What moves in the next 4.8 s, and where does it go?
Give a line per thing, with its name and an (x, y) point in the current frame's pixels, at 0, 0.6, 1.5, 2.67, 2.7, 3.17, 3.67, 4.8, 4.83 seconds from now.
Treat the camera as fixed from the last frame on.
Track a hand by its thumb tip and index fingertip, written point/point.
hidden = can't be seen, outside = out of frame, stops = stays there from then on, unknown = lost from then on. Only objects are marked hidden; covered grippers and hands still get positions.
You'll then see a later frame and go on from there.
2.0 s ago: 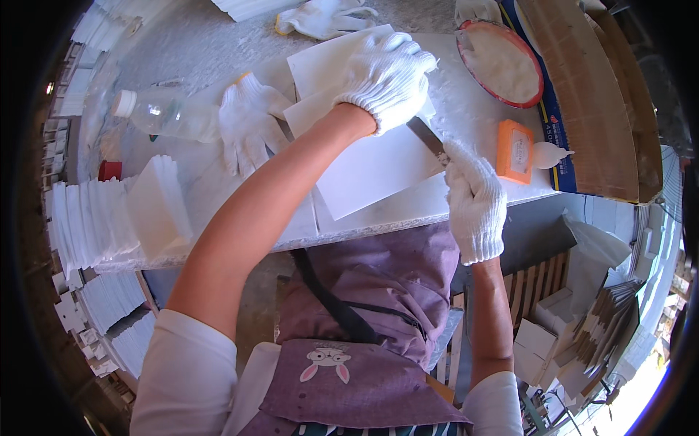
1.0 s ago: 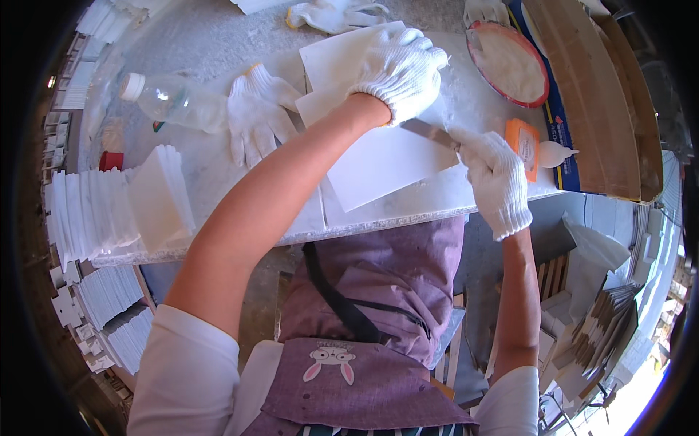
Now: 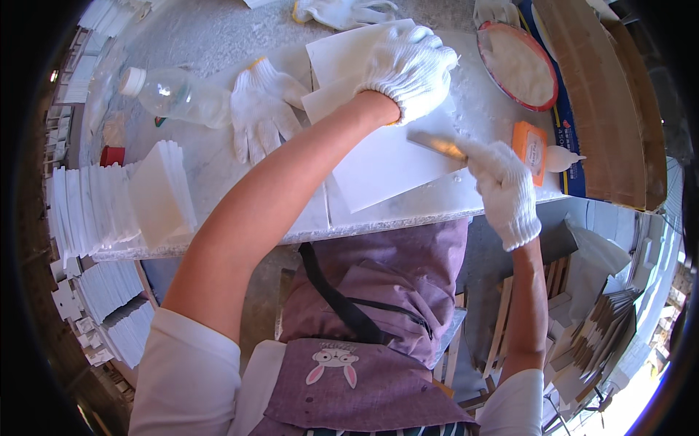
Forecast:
white square marble tile: (383, 135) (383, 134) (382, 136) (378, 120) (376, 119) (386, 126) stops
flat metal scraper blade: (438, 145) (438, 132) (433, 160) (441, 222) (436, 221) (424, 170) (413, 200) (403, 225) (412, 232)
left hand: (442, 70)/(445, 66) (442, 68)/(446, 63) (441, 68)/(447, 64) (440, 59)/(449, 50) (439, 58)/(449, 48) (376, 160)/(390, 132) (381, 235)/(378, 204) (383, 256)/(391, 244) (386, 264)/(397, 249)
right hand: (477, 161)/(462, 141) (476, 155)/(463, 136) (476, 177)/(464, 154) (431, 249)/(421, 240) (429, 241)/(420, 232) (406, 204)/(402, 192) (419, 245)/(410, 222) (494, 196)/(507, 171) (504, 166)/(520, 144)

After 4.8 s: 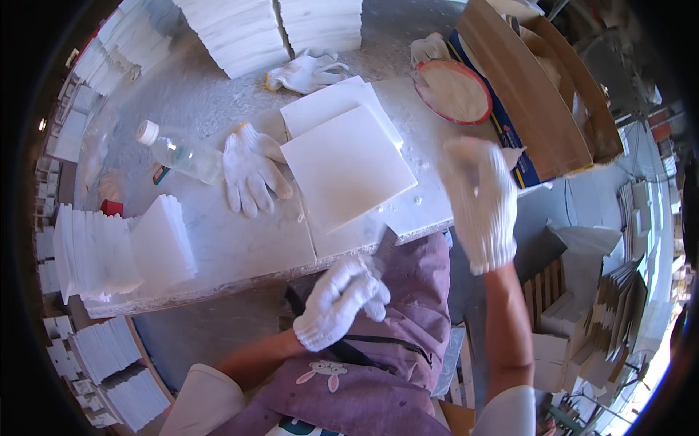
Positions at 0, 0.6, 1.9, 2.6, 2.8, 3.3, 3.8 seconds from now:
flat metal scraper blade: (384, 249) (382, 261) (366, 251) (374, 241) (377, 238) (370, 245) (370, 240)
flat metal scraper blade: (420, 82) hidden (374, 229) (364, 232) (351, 242) (380, 229) (366, 241)
left hand: (367, 279)/(375, 266) (367, 292)/(370, 275) (357, 262)/(358, 257) (358, 257)/(360, 259) (358, 258)/(358, 258) (359, 258)/(357, 257) (355, 260)/(351, 250)
right hand: (443, 170)/(452, 150) (422, 81)/(422, 74) (387, 256)/(386, 235) (383, 256)/(381, 237) (375, 268)/(370, 247) (386, 259)/(385, 239) (384, 269)/(383, 248)

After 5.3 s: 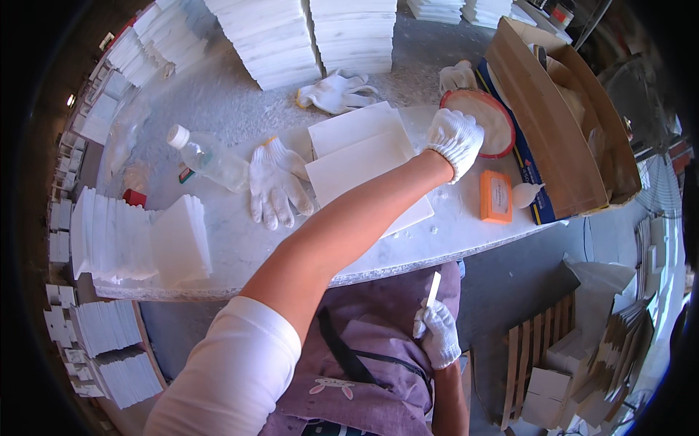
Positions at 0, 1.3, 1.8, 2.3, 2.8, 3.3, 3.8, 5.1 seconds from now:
white square marble tile: (360, 178) (381, 212) (379, 202) (370, 206) (371, 208) (368, 209) (368, 208) (363, 202)
flat metal scraper blade: (434, 289) hidden (459, 258) (414, 203) (415, 196) (410, 194) (409, 204) (413, 193)
left hand: (469, 141)/(474, 129) (394, 178)/(400, 152) (386, 164)/(389, 144) (408, 160)/(417, 144) (408, 160)/(417, 144) (407, 158)/(415, 145) (405, 157)/(416, 147) (400, 157)/(411, 146)
right hand: (430, 311)/(425, 303) (419, 315)/(413, 312) (464, 283)/(465, 263) (446, 213)/(435, 198) (445, 211)/(435, 196) (437, 192)/(426, 183) (441, 202)/(428, 189) (443, 209)/(429, 191)

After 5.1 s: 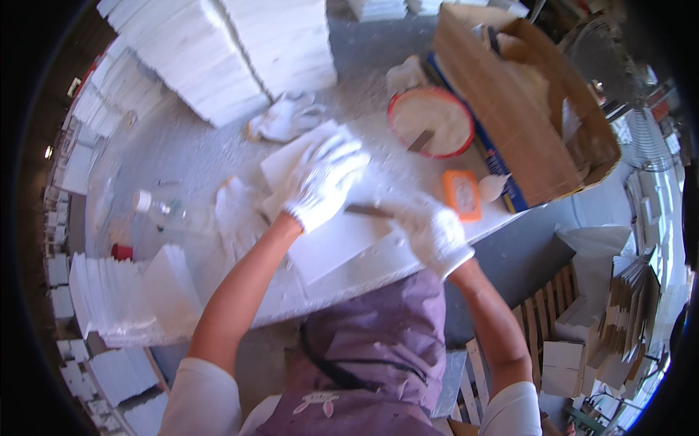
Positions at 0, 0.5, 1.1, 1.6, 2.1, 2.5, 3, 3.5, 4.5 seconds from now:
flat metal scraper blade: (369, 210) (375, 215) (370, 211) (367, 212) (404, 277) (414, 277) (379, 303) (414, 293) (363, 241)
left hand: (352, 175)/(361, 161) (355, 173)/(364, 161) (352, 171)/(365, 158) (356, 172)/(365, 159) (350, 170)/(358, 156) (348, 202)/(352, 180) (388, 324)/(388, 317) (385, 277)/(392, 255) (323, 253)/(343, 224)
right hand: (403, 221)/(385, 205) (407, 227)/(397, 211) (402, 225)/(394, 210) (402, 221)/(392, 206) (416, 303)/(420, 274) (413, 306)/(404, 298) (380, 325)/(378, 322) (414, 317)/(409, 310) (392, 254)/(388, 244)

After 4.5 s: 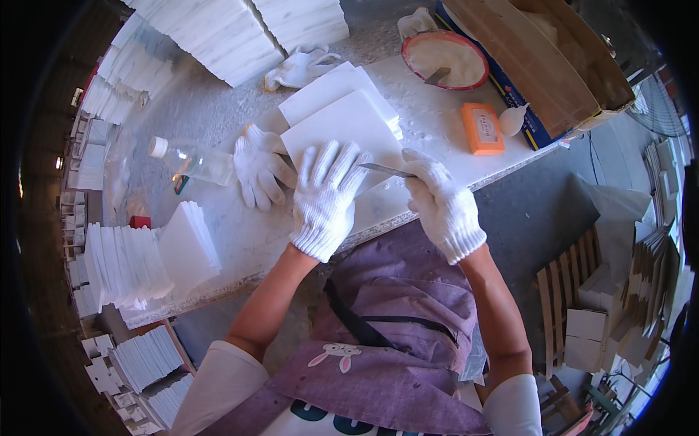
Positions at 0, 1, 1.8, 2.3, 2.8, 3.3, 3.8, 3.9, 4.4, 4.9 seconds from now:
white square marble tile: (343, 147) (344, 146) (347, 143) (356, 141) (357, 146) (361, 144) (368, 157) stops
flat metal scraper blade: (387, 170) (388, 152) (390, 144) (453, 149) (454, 124) (403, 140) (440, 144) (433, 143) (427, 132) (426, 132)
left hand: (346, 191)/(365, 157) (348, 191)/(363, 165) (348, 189)/(365, 160) (379, 182)/(382, 150) (373, 137)/(370, 116) (379, 111)/(376, 97) (374, 111)/(359, 100) (374, 111)/(363, 97) (374, 113)/(367, 93) (373, 112)/(367, 90)
right hand: (417, 182)/(412, 173) (419, 155)/(405, 144) (422, 155)/(409, 141) (458, 180)/(447, 167) (448, 150)/(438, 145) (406, 168)/(397, 169) (440, 167)/(440, 164) (433, 168)/(440, 156) (424, 151)/(439, 124) (418, 150)/(436, 120)

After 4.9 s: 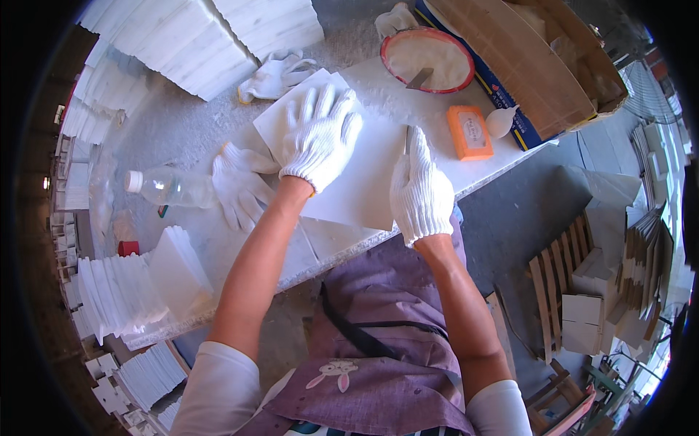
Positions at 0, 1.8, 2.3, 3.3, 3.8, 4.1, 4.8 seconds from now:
white square marble tile: (352, 172) (349, 173) (343, 170) (337, 150) (315, 147) (321, 148) (328, 149)
flat metal scraper blade: (410, 141) (405, 141) hidden (408, 136) (444, 152) (407, 138) (367, 142)
left hand: (353, 121)/(345, 97) (350, 123)/(343, 96) (348, 123)/(341, 95) (306, 183)/(326, 155) (295, 111)/(297, 118) (317, 100)/(300, 118) (327, 103)/(296, 117)
right hand: (402, 160)/(421, 127) (399, 164)/(419, 131) (398, 151)/(400, 134) (408, 169)/(394, 154) (455, 181)/(446, 159) (434, 158)/(424, 139) (405, 144)/(383, 132)

